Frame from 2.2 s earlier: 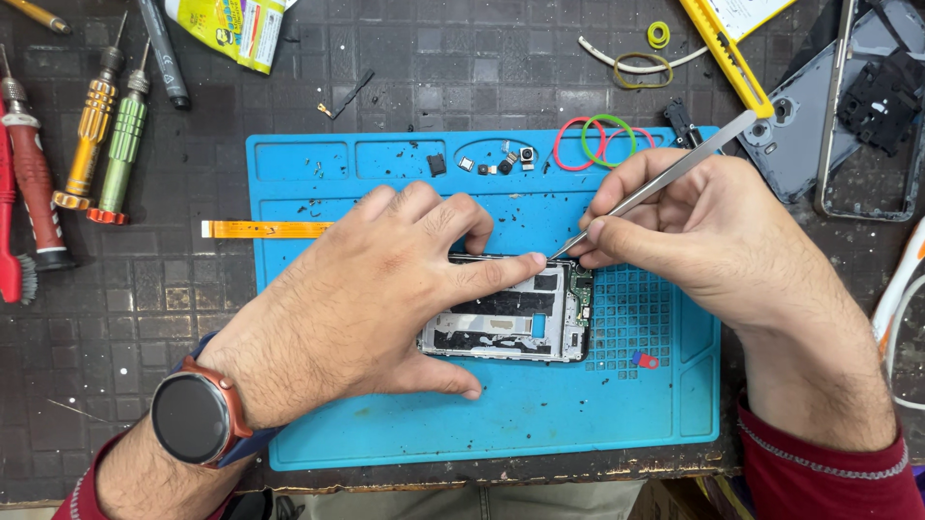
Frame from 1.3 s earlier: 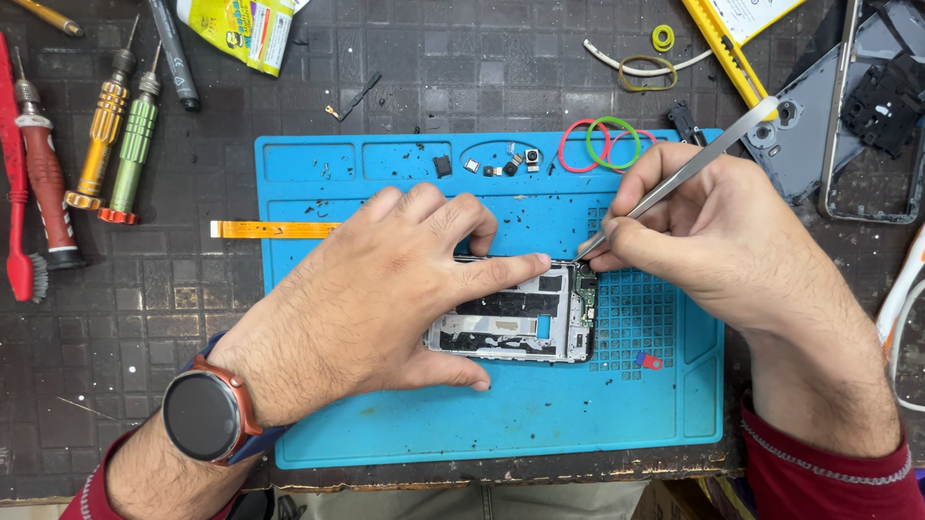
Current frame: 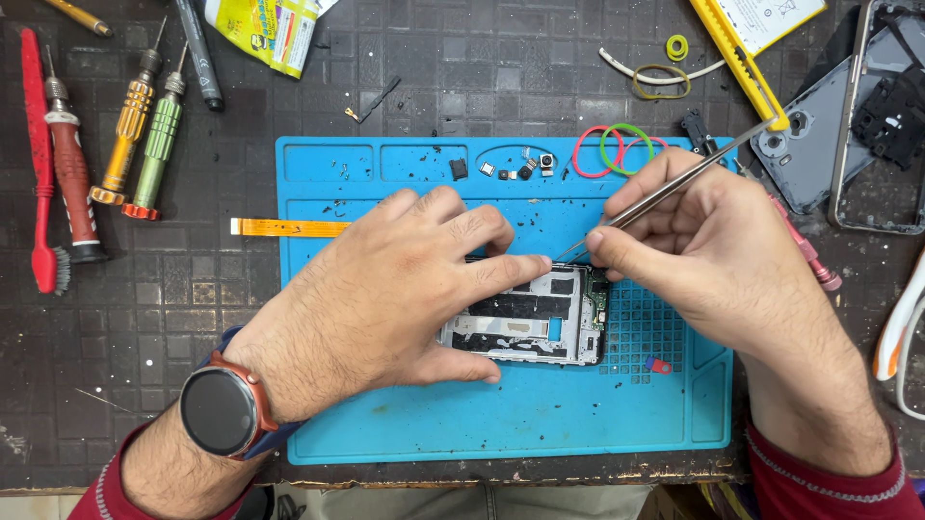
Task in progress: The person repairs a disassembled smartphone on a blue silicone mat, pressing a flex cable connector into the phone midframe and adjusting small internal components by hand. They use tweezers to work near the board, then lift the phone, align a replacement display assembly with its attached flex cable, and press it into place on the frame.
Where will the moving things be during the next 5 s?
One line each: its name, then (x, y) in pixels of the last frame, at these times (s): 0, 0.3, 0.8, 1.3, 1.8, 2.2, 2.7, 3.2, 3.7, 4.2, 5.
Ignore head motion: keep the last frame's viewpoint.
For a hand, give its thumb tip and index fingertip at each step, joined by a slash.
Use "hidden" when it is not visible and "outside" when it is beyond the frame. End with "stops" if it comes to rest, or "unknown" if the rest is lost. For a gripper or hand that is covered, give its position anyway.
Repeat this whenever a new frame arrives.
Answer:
metal tweezers: (669, 188) (651, 206) (640, 220) (638, 221) (632, 225) (631, 225) (622, 229) (614, 229) (612, 224) (623, 221) (613, 223)
smartphone midframe: (497, 312) (496, 312) (506, 311) (504, 309) (513, 311) stops
left hand: (483, 378)/(538, 268) (485, 377)/(516, 258) (501, 369)/(514, 245) (465, 365)/(444, 254) (481, 367)/(470, 257) (492, 369)/(480, 257) (493, 370)/(490, 192) (495, 366)/(479, 230) (494, 365)/(477, 235) (485, 368)/(471, 260) (486, 371)/(463, 256)
right hand: (600, 242)/(619, 214) (579, 246)/(605, 229) (553, 254)/(588, 240) (547, 252)/(582, 241) (536, 257)/(571, 241) (531, 258)/(569, 241) (525, 259)/(565, 242) (519, 259)/(556, 242) (521, 253)/(555, 239) (524, 254)/(560, 238) (515, 257)/(551, 240)

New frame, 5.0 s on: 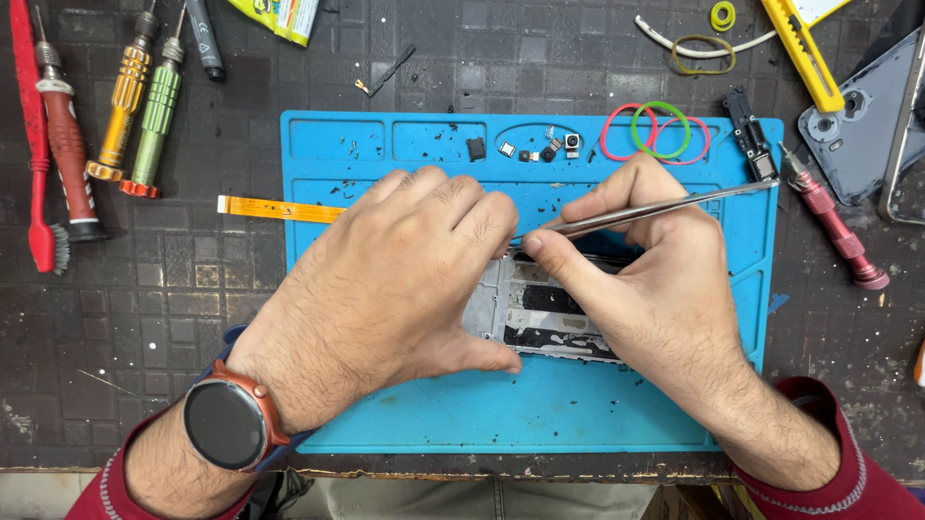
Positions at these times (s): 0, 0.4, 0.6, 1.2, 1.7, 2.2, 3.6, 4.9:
metal tweezers: (643, 211) (647, 209) (648, 209) (647, 209) (763, 153) (862, 128) (892, 110) (858, 123)
orange flex cable: (303, 212) (303, 212) (303, 212) (303, 212) (303, 212) (303, 212) (354, 218) (543, 336)
left hand: (500, 365)/(480, 243) (501, 361)/(480, 240) (501, 363)/(487, 244) (499, 361)/(484, 246) (501, 360)/(486, 250) (486, 346)/(460, 221) (384, 241)/(382, 210) (537, 289)/(484, 229)
right hand: (535, 245)/(574, 228) (537, 242)/(577, 222) (538, 242)/(578, 222) (537, 242)/(576, 225) (639, 178)/(664, 172) (816, 142)/(810, 120) (888, 101)/(854, 112) (529, 351)/(543, 269)

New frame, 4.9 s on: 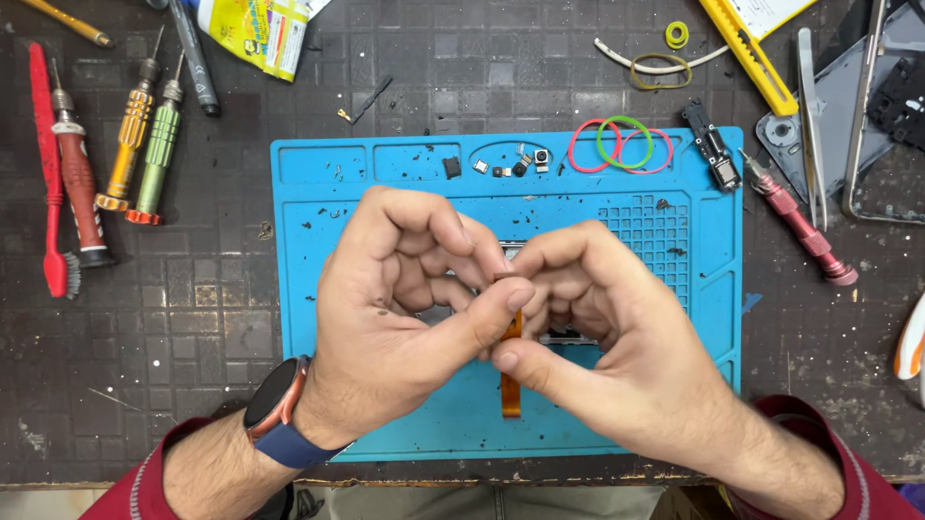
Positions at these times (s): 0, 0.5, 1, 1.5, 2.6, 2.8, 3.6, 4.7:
smartphone midframe: (532, 293) (532, 293) (506, 295) (490, 271) (534, 317) (528, 309) (541, 324) (545, 332)
orange flex cable: (512, 339) (547, 319) (572, 290) (735, 217) hidden hidden (534, 275) (532, 271)
left hand: (508, 296)/(454, 241) (509, 258)/(462, 178) (520, 346)/(519, 226) (522, 332)/(461, 205) (480, 245)/(533, 252) (471, 236)/(534, 241) (503, 256)/(552, 252) (500, 262)/(549, 255)
right hand: (504, 355)/(515, 276) (557, 300)/(580, 284) (580, 281)/(606, 280) (699, 235)/(726, 216) (580, 250)/(593, 219) (641, 199)/(653, 177) (551, 272)/(526, 238) (552, 270)/(535, 238)

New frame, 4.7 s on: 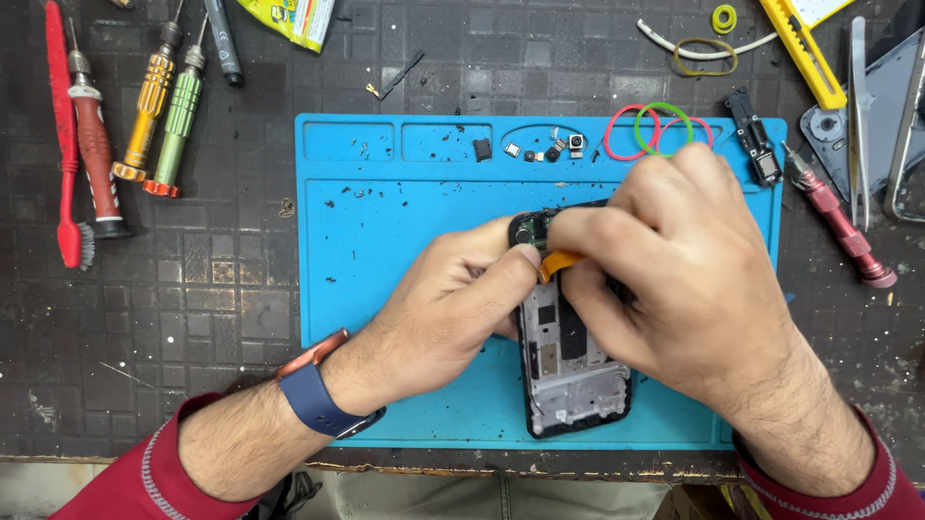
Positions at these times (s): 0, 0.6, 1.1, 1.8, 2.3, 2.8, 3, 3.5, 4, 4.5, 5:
smartphone midframe: (574, 324) (573, 269) (576, 273) (576, 282) (575, 264) (574, 262) (576, 265) (575, 262) (575, 268) (559, 285) (547, 308)
orange flex cable: (567, 260) (668, 250) (571, 267) (564, 294) (553, 311) hidden hidden hidden hidden (522, 319) (515, 348)
left hand: (530, 250)/(578, 245) (510, 222)/(559, 204) (520, 237)/(561, 225) (520, 239)/(567, 230) (523, 247)/(538, 257) (525, 259)/(540, 244) (526, 275)/(546, 240) (525, 270)/(542, 175) (533, 285)/(550, 237) (489, 299)/(534, 242) (520, 256)/(538, 255)
right hand: (583, 260)/(572, 226) (621, 232)/(628, 206) (555, 284)/(574, 257) (538, 307)/(556, 255) (530, 304)/(540, 244) (542, 291)/(540, 236) (544, 285)/(545, 245) (554, 290)/(551, 241) (572, 301)/(540, 242) (549, 310)/(524, 268) (571, 301)/(586, 258)

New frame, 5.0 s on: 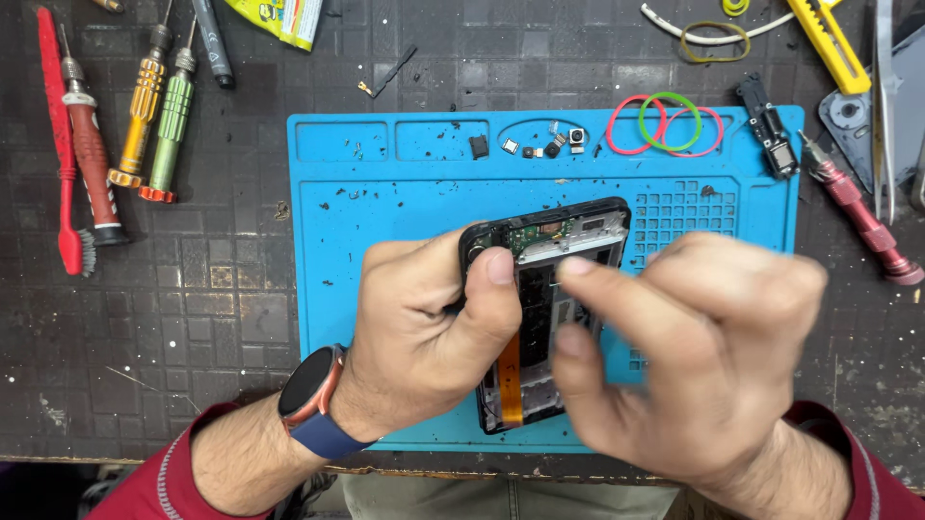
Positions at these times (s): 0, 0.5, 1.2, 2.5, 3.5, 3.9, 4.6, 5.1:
smartphone midframe: (543, 312) (537, 289) (568, 235) (586, 169) (575, 239) (577, 242) (574, 245) (586, 242)
orange flex cable: (510, 354) (500, 308) (542, 271) (564, 221) (556, 276) (563, 281) (560, 287) (569, 280)
left hand: (514, 260)/(535, 257) (471, 210)/(492, 244) (471, 186)/(533, 180) (430, 178)/(457, 154) outside outside outside (563, 298)/(545, 167)
right hand: (570, 304)/(584, 260) (590, 266)/(625, 192) (639, 215)/(658, 154) (751, 146)/(729, 125) (680, 173)/(662, 165) (682, 177)/(666, 168) (683, 184)/(667, 174) (691, 174)/(672, 165)

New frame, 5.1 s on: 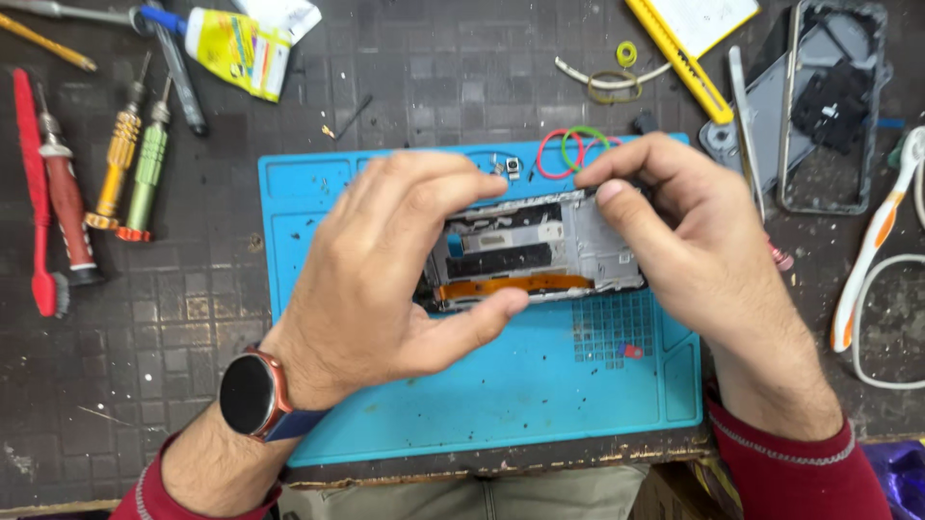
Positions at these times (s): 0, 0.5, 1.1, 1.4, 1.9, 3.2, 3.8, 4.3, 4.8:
smartphone midframe: (528, 251) (526, 234) (488, 202) (492, 207) (506, 197) (486, 224) (462, 279) (492, 315) (544, 216)
orange flex cable: (516, 285) (521, 265) (455, 223) (459, 229) (468, 228) (453, 244) (423, 287) (481, 301) (552, 185)
left hand: (506, 294)/(479, 190) (463, 223)/(461, 185) (420, 181)/(419, 143) (425, 185)/(427, 149) (426, 192)/(425, 155) (417, 195)/(416, 160) (459, 228)/(471, 233) (513, 305)/(518, 254) (451, 220)/(451, 194)
right hand: (602, 191)/(589, 184) (613, 165)/(599, 163) (629, 203)/(621, 196) (643, 190)/(632, 187) (652, 197)/(639, 196) (617, 223)/(615, 211) (739, 106)/(670, 120) (561, 254)/(548, 232) (663, 150)/(634, 130)

